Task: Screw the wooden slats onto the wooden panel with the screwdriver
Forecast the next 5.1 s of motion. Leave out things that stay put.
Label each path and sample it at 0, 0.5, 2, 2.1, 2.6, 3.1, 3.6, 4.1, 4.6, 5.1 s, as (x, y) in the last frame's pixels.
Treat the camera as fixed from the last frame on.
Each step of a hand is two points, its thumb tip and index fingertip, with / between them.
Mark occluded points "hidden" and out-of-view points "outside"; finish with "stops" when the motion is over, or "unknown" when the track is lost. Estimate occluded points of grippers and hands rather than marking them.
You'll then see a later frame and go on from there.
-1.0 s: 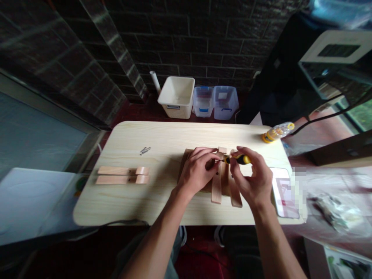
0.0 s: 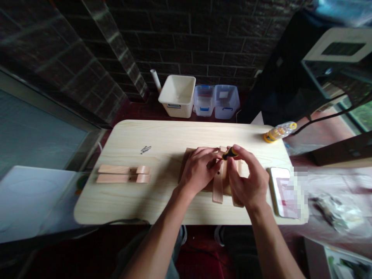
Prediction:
right hand: (231, 161)/(233, 146) (230, 161)/(231, 145) (234, 161)/(235, 144) (234, 161)/(236, 144) (236, 160)/(238, 146) (235, 159)/(239, 148) (238, 160)/(242, 146) (237, 159)/(240, 147) stops

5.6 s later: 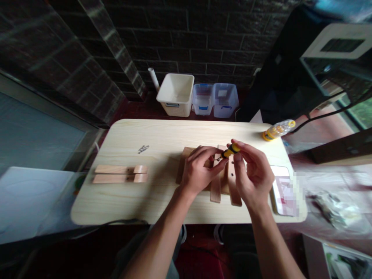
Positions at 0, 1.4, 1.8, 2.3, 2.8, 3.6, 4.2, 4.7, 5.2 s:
left hand: (224, 159)/(223, 155) (219, 162)/(218, 159) (217, 162)/(217, 161) stops

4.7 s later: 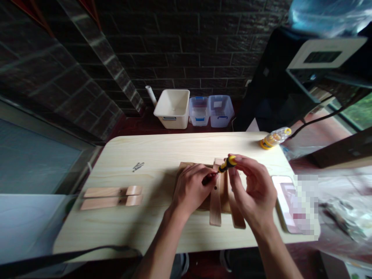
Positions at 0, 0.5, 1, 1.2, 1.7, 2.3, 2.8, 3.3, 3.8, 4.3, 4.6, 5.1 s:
yellow and black screwdriver: (226, 164) (227, 164) (226, 163) (226, 163) (225, 162) (227, 164) (228, 165) (227, 164) (232, 165) (228, 165) (223, 164) (218, 161)
right hand: (232, 173)/(235, 164) (232, 173)/(235, 162) (232, 173)/(236, 161) (231, 173)/(235, 161) (231, 173)/(233, 162) (232, 171)/(236, 161) (233, 173)/(239, 160) (231, 173)/(237, 160) (236, 173)/(240, 160) (233, 173)/(235, 157) (226, 175)/(231, 160) (222, 168)/(226, 154)

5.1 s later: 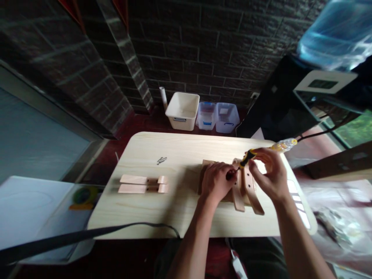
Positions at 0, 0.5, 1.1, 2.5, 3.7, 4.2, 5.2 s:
yellow and black screwdriver: (246, 158) (251, 158) (259, 157) (255, 156) (257, 158) (253, 154) (253, 155)
right hand: (250, 164)/(254, 153) (256, 167)/(255, 156) (266, 164)/(263, 156) (261, 164)/(261, 155) (264, 167)/(268, 158) (256, 163)/(258, 153) (259, 163)/(262, 153)

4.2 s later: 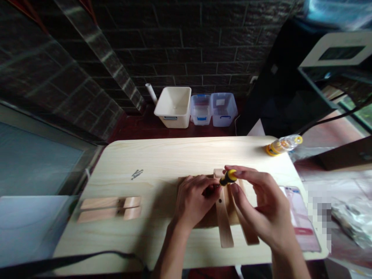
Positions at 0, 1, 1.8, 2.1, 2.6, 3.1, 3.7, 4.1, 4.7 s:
right hand: (233, 190)/(234, 178) (239, 188)/(242, 176) (238, 188)/(241, 175) (234, 189)/(244, 170) (232, 188)/(239, 167) (233, 191)/(243, 170) (234, 191)/(239, 171) stops

